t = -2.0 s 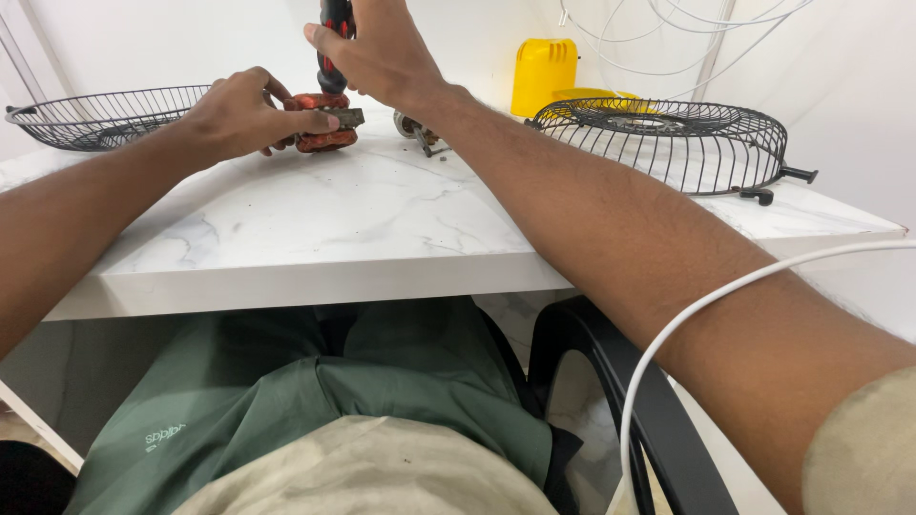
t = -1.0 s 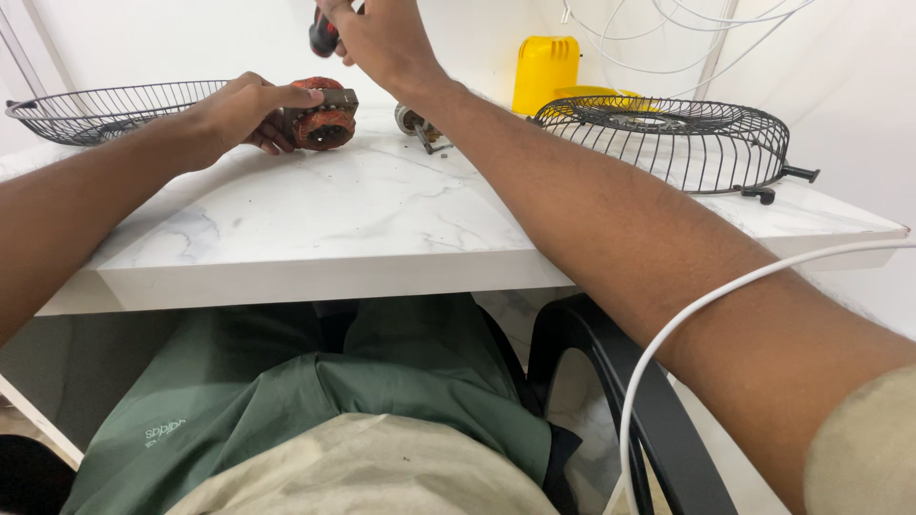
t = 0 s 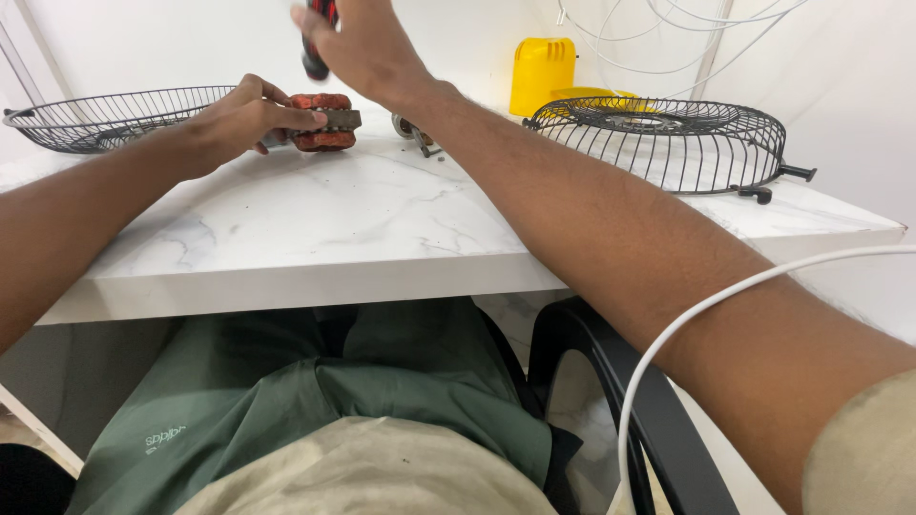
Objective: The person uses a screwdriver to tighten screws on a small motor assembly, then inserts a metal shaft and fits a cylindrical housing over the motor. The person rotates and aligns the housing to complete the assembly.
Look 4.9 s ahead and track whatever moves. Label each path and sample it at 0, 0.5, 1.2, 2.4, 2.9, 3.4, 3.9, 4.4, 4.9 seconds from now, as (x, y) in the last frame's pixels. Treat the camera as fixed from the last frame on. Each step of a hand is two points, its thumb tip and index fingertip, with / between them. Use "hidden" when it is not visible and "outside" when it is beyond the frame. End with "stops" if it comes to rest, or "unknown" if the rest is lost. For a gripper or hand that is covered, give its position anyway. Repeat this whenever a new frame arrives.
red and black screwdriver: (319, 20) (358, 27) (327, 37) (342, 32) (340, 40) (378, 46) (376, 69) stops
motor stator with copper windings: (323, 122) (328, 134) (327, 129) (325, 127) (326, 129) (327, 123) (313, 120) (298, 118) (319, 127)
left hand: (317, 121)/(280, 112) (299, 68)/(270, 87) (330, 157)/(288, 109) (332, 154)/(287, 115) (328, 151)/(289, 121) (318, 143)/(271, 76) (307, 96)/(272, 80) (292, 68)/(292, 97) (330, 109)/(276, 64)
right hand: (296, 12)/(316, 24) (338, 22)/(361, 34) (306, 4)/(326, 34) (321, 39)/(340, 41) (319, 49)/(340, 37) (361, 35)/(380, 43) (356, 38)/(376, 49) (356, 48)/(376, 36) (364, 45)/(385, 25)

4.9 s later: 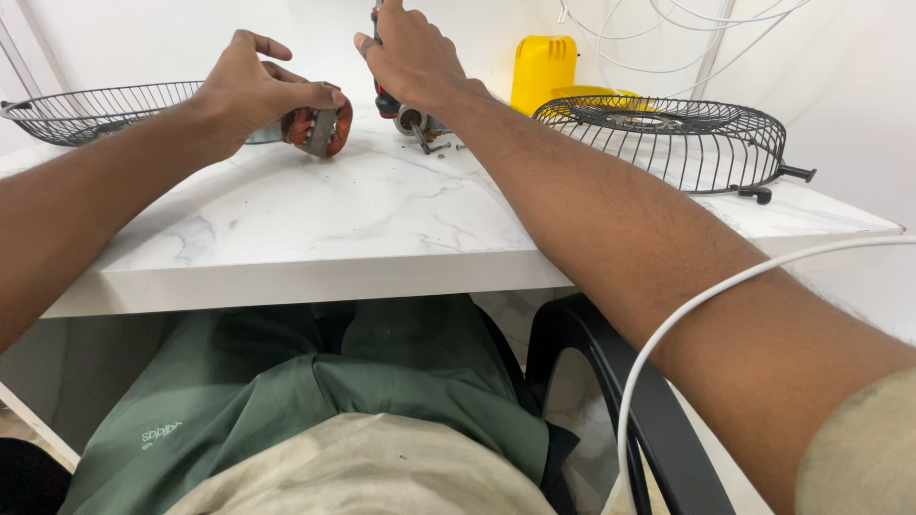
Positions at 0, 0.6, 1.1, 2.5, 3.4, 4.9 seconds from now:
red and black screwdriver: (381, 69) (385, 75) (381, 77) (390, 53) (407, 79) (391, 43)
motor stator with copper windings: (318, 123) (340, 134) (339, 131) (342, 130) (334, 136) (325, 129)
left hand: (329, 105)/(274, 59) (351, 142)/(311, 79) (339, 126)/(300, 93) (336, 151)/(311, 108) (343, 161)/(317, 103) (276, 66)/(293, 78)
right hand: (362, 40)/(384, 20) (365, 38)/(387, 15) (364, 48)/(383, 5) (396, 66)/(408, 65) (397, 66)/(383, 67) (381, 39)/(390, 37)

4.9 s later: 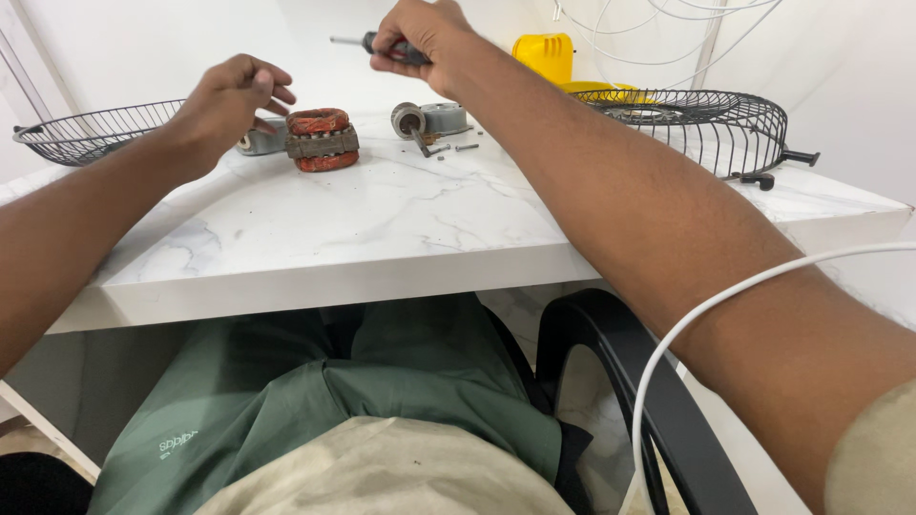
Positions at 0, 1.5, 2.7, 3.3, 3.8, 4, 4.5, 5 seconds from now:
red and black screwdriver: (384, 44) (417, 65) (417, 71) (415, 75) (411, 76) (403, 83) (378, 132) (385, 141)
grey metal motor housing cap: (262, 136) (237, 88) (262, 137) stops
left hand: (270, 72)/(288, 83) (189, 58)/(195, 71) (247, 142)/(254, 133) (276, 154)/(262, 135) (276, 154)/(262, 145) (276, 153)/(261, 146) (278, 156)/(262, 134) (273, 154)/(259, 142)
right hand: (374, 41)/(382, 39) (445, 21)/(459, 45) (439, 25)/(456, 47) (434, 25)/(448, 48) (424, 30)/(443, 44) (401, 57)/(419, 56) (384, 145)/(390, 122) (373, 119)/(386, 113)

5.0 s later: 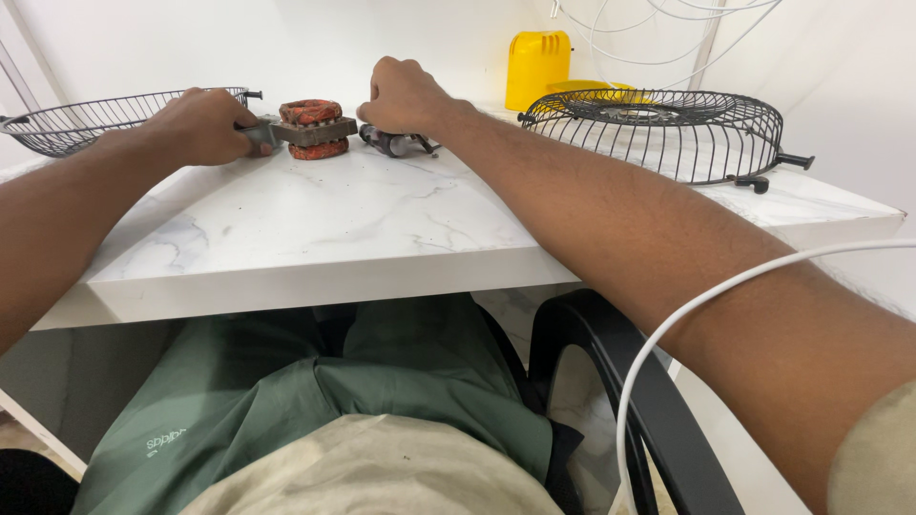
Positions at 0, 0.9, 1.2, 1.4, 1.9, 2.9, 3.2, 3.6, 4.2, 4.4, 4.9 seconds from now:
motor stator with copper windings: (315, 129) (315, 129) (315, 129) (319, 127) (323, 125) (300, 129) (300, 130) (304, 131) (294, 132) (295, 132) (272, 107)
metal rotor with shaft: hidden (402, 119) (401, 117) (394, 116) (388, 78) (348, 114) (340, 117) (337, 122) (332, 126) (331, 124) (310, 97)
left hand: (269, 151)/(255, 139) (277, 157)/(245, 133) (247, 130)/(265, 112) (290, 134)/(269, 102) (318, 151)/(265, 80) (302, 139)/(282, 101) (293, 141)/(288, 99) (299, 141)/(295, 99) (293, 145)/(284, 96) (291, 147)/(280, 99) (274, 102)/(285, 86)
right hand: (370, 117)/(384, 112) (420, 112)/(424, 105) (430, 99)/(423, 110) (432, 104)/(423, 110) (402, 83)/(394, 95) (392, 108)/(380, 122) (380, 109)/(372, 123) (376, 110)/(370, 130) (364, 122)/(359, 123) (363, 117)/(359, 123) (344, 84)/(334, 90)

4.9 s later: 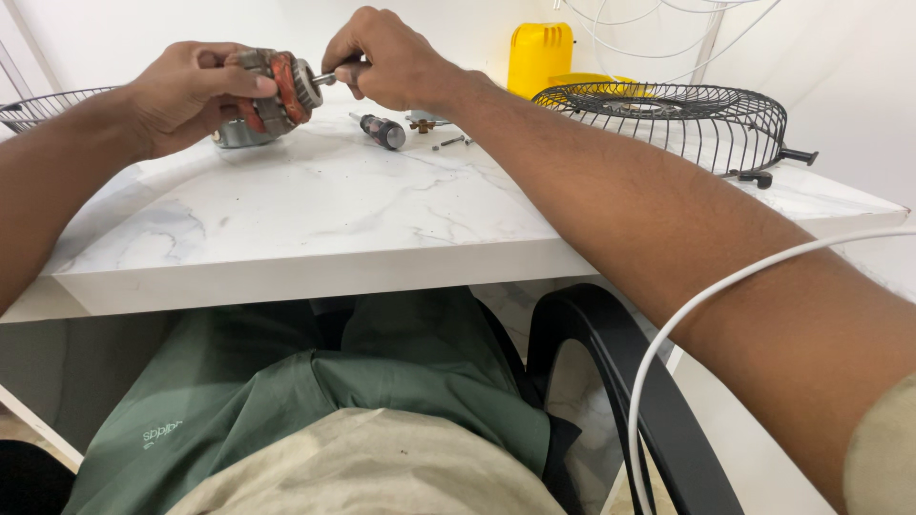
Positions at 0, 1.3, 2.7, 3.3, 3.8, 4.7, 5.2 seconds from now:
motor stator with copper windings: (268, 93) (282, 87) (290, 100) (278, 98) (268, 89) (283, 100) (308, 120)
metal rotor with shaft: (306, 83) (316, 83) (323, 101) (311, 94) (299, 82) (314, 95) (341, 114)
left hand: (269, 87)/(280, 71) (279, 74)/(289, 85) (290, 117)/(300, 73) (278, 88)/(288, 84) (263, 58)/(287, 69) (281, 95)/(296, 73) (314, 130)/(309, 92)
right hand: (342, 70)/(331, 77) (336, 97)/(326, 71) (341, 99)/(358, 125) (332, 90)/(356, 111) (320, 79)/(329, 83) (332, 91)/(346, 111) (350, 112)/(359, 116)

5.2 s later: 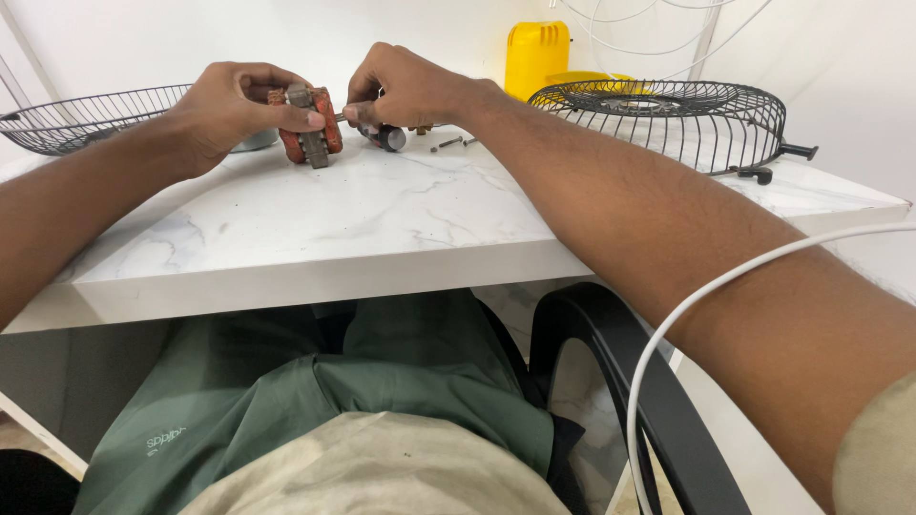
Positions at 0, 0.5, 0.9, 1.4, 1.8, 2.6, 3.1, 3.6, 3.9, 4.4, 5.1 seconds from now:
motor stator with copper windings: (305, 124) (295, 120) (280, 114) (292, 107) (310, 125) (248, 54) (285, 74) (306, 85) (305, 83) (305, 82) (315, 68)
metal rotor with shaft: (338, 117) (322, 111) (311, 102) (365, 99) (370, 102) (329, 57) (323, 69) (328, 82) (327, 81) (337, 84) (278, 58)
left hand: (311, 134)/(305, 97) (293, 112)/(295, 91) (271, 86)/(296, 101) (292, 99)/(282, 86) (317, 119)/(277, 94) (210, 7)/(244, 98) (272, 32)/(298, 91) (294, 47)/(323, 78) (293, 52)/(321, 64) (315, 103)/(314, 70) (318, 110)/(294, 51)
right hand: (346, 116)/(355, 120) (332, 108)/(352, 121) (328, 99)/(346, 107) (386, 94)/(402, 101) (389, 96)/(403, 99) (352, 60)/(367, 91) (335, 65)/(352, 97) (336, 90)/(344, 89) (334, 84)/(338, 83) (341, 86)/(344, 91) (344, 90)/(335, 88)

